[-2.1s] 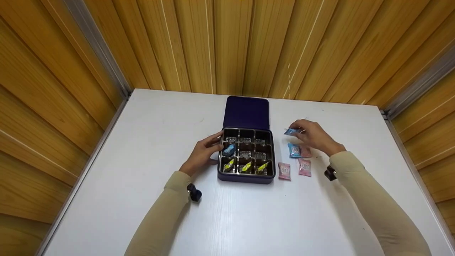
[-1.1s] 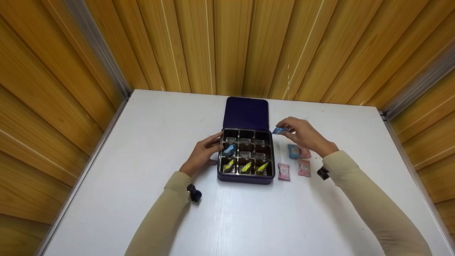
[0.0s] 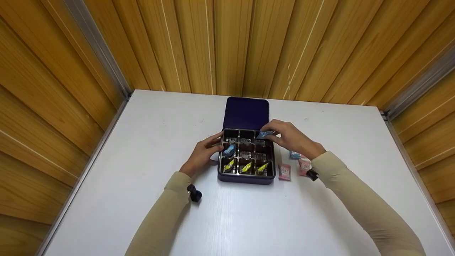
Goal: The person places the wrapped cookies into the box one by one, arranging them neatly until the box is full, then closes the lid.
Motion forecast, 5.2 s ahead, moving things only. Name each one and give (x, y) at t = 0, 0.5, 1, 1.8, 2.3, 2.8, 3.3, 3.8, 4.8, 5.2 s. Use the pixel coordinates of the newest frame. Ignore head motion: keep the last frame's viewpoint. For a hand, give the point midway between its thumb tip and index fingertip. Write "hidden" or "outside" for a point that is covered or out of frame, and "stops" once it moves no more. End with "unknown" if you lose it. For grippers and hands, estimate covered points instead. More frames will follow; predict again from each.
blue wrapped cookie: (265, 134) (259, 139) (253, 143) (248, 149) (247, 151) stops
right hand: (268, 138) (263, 142) (257, 147) (251, 152) (250, 154) (249, 155) (251, 155) (251, 154) (253, 151) (258, 146)

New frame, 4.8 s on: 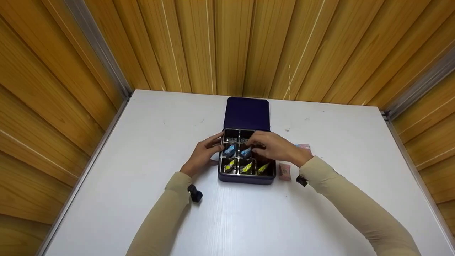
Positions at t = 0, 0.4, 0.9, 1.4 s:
right hand: (253, 151) (259, 146) (266, 141) (276, 139)

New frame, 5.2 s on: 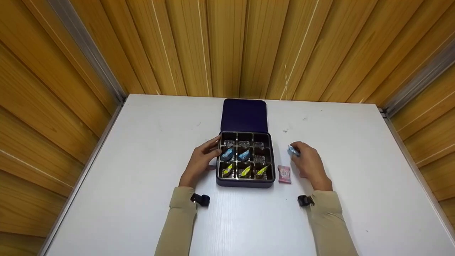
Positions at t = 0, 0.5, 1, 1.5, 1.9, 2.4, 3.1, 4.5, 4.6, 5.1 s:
blue wrapped cookie: (294, 151) (293, 151) (293, 150) (290, 147) (288, 146) (286, 144) (281, 145) (270, 149) (269, 149) (267, 151)
right hand: (297, 152) (297, 153) (296, 152) (294, 149) (292, 148) (290, 147) (283, 148) (274, 152) (273, 153) (270, 155)

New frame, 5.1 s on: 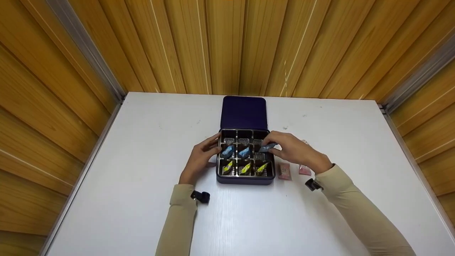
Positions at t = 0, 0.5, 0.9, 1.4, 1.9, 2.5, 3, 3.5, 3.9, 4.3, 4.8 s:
right hand: (270, 152) (267, 155) (265, 157) (265, 157) (266, 156) (279, 151) (290, 148) (301, 144) (305, 143) (307, 145) (308, 149)

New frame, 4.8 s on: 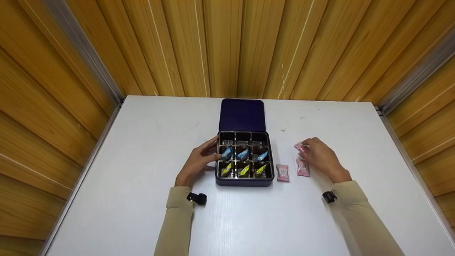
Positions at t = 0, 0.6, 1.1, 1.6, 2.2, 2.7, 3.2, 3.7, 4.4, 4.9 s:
pink wrapped cookie: (301, 148) (301, 148) (303, 147) (304, 147) (304, 146) (302, 147) (298, 144) (291, 142) (282, 138) (276, 136)
right hand: (306, 151) (308, 153) (308, 151) (308, 148) (307, 148) (307, 149) (304, 146) (297, 144) (288, 140) (280, 138)

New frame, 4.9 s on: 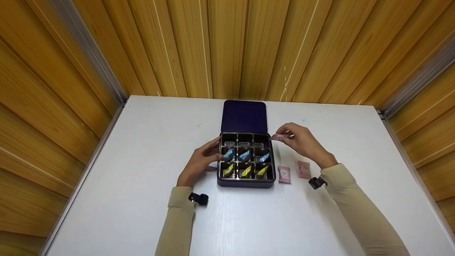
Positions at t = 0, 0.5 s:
pink wrapped cookie: (278, 137) (269, 135)

